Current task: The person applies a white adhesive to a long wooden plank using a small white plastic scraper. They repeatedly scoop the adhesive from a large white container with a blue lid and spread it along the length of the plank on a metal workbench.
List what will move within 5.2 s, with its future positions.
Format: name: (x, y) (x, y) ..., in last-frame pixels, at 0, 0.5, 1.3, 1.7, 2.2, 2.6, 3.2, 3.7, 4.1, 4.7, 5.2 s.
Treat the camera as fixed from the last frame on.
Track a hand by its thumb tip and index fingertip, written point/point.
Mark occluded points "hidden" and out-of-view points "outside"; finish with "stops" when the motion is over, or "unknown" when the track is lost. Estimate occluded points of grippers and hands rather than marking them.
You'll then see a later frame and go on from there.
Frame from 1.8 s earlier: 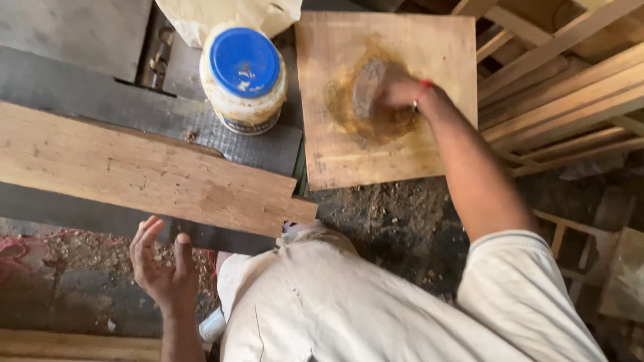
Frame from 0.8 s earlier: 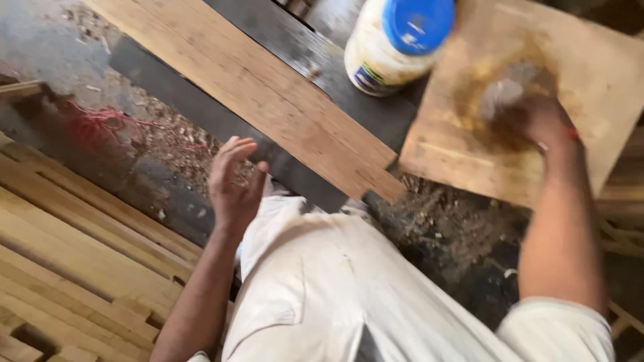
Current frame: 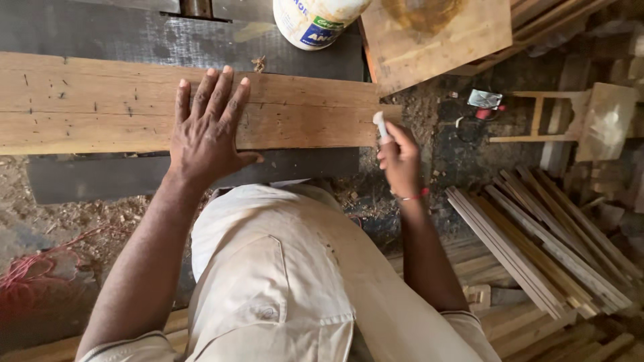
small white plastic scraper: (381, 127) (378, 128) (402, 130) (365, 121) (331, 128) (345, 124) (424, 139) (360, 150) (364, 143) (369, 141) (362, 136)
left hand: (258, 160)/(242, 77) (254, 149)/(241, 76) (253, 149)/(240, 76) (256, 150)/(239, 78) (255, 151)/(241, 79) (250, 149)/(238, 78) (251, 153)/(238, 81) (256, 157)/(241, 86) (256, 151)/(243, 83) stops
right hand: (384, 139)/(383, 125) (375, 133)/(378, 120) (402, 139)/(409, 122) (365, 135)/(370, 120) (329, 142)/(332, 124) (350, 139)/(334, 129) (437, 150)/(427, 138) (358, 166)/(364, 144) (368, 158)/(366, 139) (377, 157)/(377, 141) (368, 155)/(350, 141)

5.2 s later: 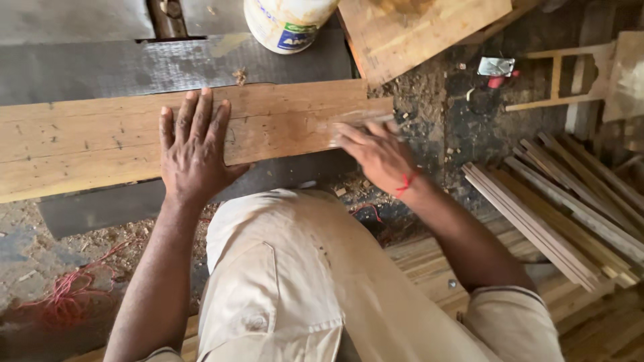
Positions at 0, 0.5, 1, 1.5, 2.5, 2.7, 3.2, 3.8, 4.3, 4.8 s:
small white plastic scraper: (352, 132) (357, 151) (374, 131) (331, 119) (319, 127) (309, 126) (267, 125) (261, 108) (384, 101) (384, 95)
left hand: (246, 165)/(223, 100) (246, 167)/(223, 100) (247, 168)/(223, 103) (245, 169)/(220, 104) (238, 171)/(208, 100) (239, 166)/(200, 96) (236, 169)/(196, 97) (231, 167)/(189, 97) (230, 169)/(190, 100) (228, 130)/(171, 93)
right hand: (361, 149)/(341, 138) (382, 167)/(362, 151) (389, 147)/(377, 128) (336, 127)/(333, 115) (324, 137)/(319, 128) (311, 140)/(308, 124) (266, 142)/(267, 121) (268, 131)/(246, 122) (400, 114)/(381, 110) (400, 106)/(385, 92)

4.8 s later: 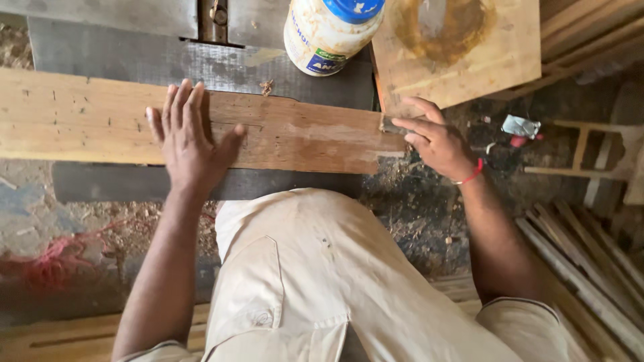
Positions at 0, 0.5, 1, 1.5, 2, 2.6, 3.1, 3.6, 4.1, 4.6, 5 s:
small white plastic scraper: (393, 125) (409, 101) (411, 122) (387, 117) (404, 128) (417, 105) (494, 67) (417, 39) (425, 19) (432, 52) (438, 81)
left hand: (239, 129)/(195, 85) (256, 110)/(213, 85) (252, 108)/(208, 85) (255, 109)/(213, 86) (288, 126)/(265, 100) (269, 147)/(230, 127) (242, 128)/(207, 105) (244, 121)/(204, 102) (243, 129)/(206, 111) (374, 117)/(347, 85) (306, 143)/(259, 114)
right hand: (407, 138)/(395, 122) (421, 109)/(401, 104) (426, 133)/(398, 127) (404, 132)/(386, 119) (418, 145)/(394, 132) (404, 107)/(403, 96) (492, 85)/(493, 61) (428, 39)/(418, 30) (423, 31)/(424, 26) (386, 98)/(378, 85) (383, 83)/(379, 73)

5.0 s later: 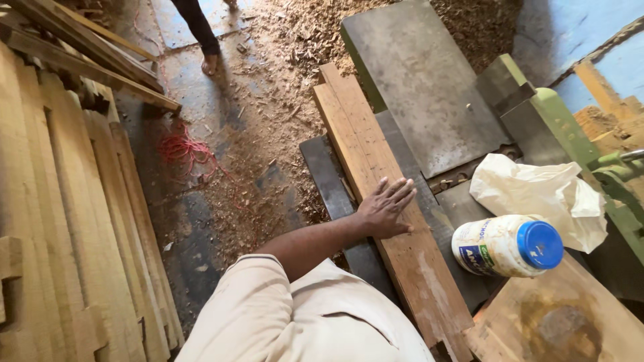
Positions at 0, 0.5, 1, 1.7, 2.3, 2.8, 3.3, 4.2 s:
small white plastic scraper: (531, 321) (510, 345) (421, 325) (399, 183) (396, 162) (406, 186) (400, 185) (389, 148)
left hand: (413, 230)/(413, 188) (373, 193)/(391, 156) (338, 158)/(378, 141) (345, 142)/(379, 134) (346, 136)/(377, 132) (345, 136)/(376, 134) (341, 139)/(376, 132) (341, 137)/(381, 112)
right hand: (492, 273)/(495, 268) (519, 343)/(521, 330) (424, 336)/(432, 333) (397, 188)/(411, 185) (387, 169)/(398, 161) (396, 191)/(407, 184) (394, 193)/(405, 186) (377, 154)/(388, 148)

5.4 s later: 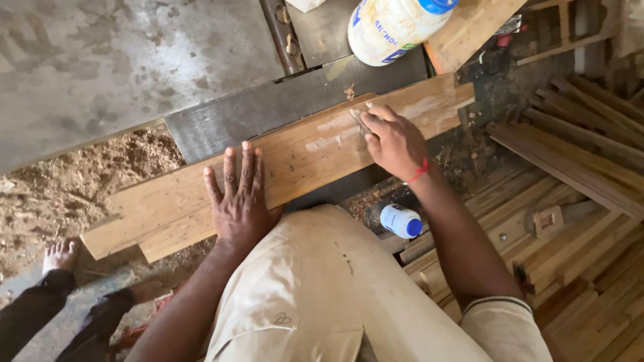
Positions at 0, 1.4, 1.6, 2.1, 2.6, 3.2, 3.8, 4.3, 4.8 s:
small white plastic scraper: (360, 122) (388, 112) (393, 106) (393, 134) (385, 118) (353, 152) (373, 144) (327, 141) (378, 117)
left hand: (285, 210)/(255, 152) (284, 208)/(253, 157) (285, 214)/(251, 161) (276, 213)/(246, 162) (239, 196)/(215, 159) (237, 197)/(216, 164) (233, 195)/(216, 167) (237, 195)/(219, 166) (236, 192)/(220, 163)
right hand: (368, 137)/(361, 119) (392, 129)/(388, 109) (401, 126)/(396, 105) (403, 144)/(397, 136) (376, 108)/(374, 106) (354, 146)/(346, 131) (373, 150)/(369, 140) (327, 143)/(324, 145) (379, 117)/(376, 116)

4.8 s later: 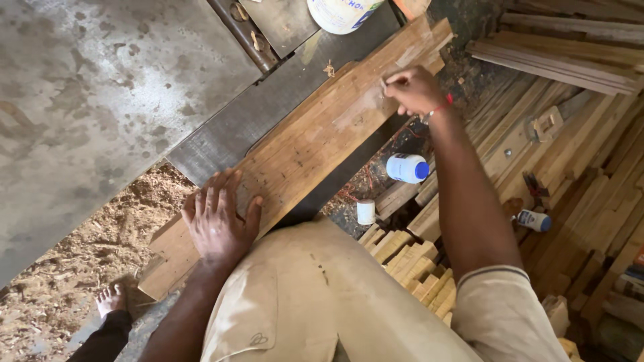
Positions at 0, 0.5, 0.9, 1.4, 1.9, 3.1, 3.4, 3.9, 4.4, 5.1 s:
small white plastic scraper: (386, 88) (385, 139) (386, 139) (367, 142) (367, 158) (428, 135) (407, 140) (426, 128) (442, 143) (421, 128)
left hand: (258, 197)/(237, 172) (255, 194)/(233, 171) (256, 190)/(235, 168) (256, 191)/(234, 171) (258, 191)/(235, 167) (300, 230)/(293, 165) (306, 220)/(299, 166) (297, 218)/(292, 161) (294, 224)/(287, 163) (298, 220)/(286, 166)
right hand: (387, 88)/(384, 87) (392, 136)/(382, 122) (388, 152)/(386, 134) (370, 147)/(367, 146) (369, 163)/(364, 154) (430, 151)/(433, 133) (392, 158)/(408, 143) (433, 131)/(435, 119) (440, 148)/(442, 130) (423, 134)/(421, 125)

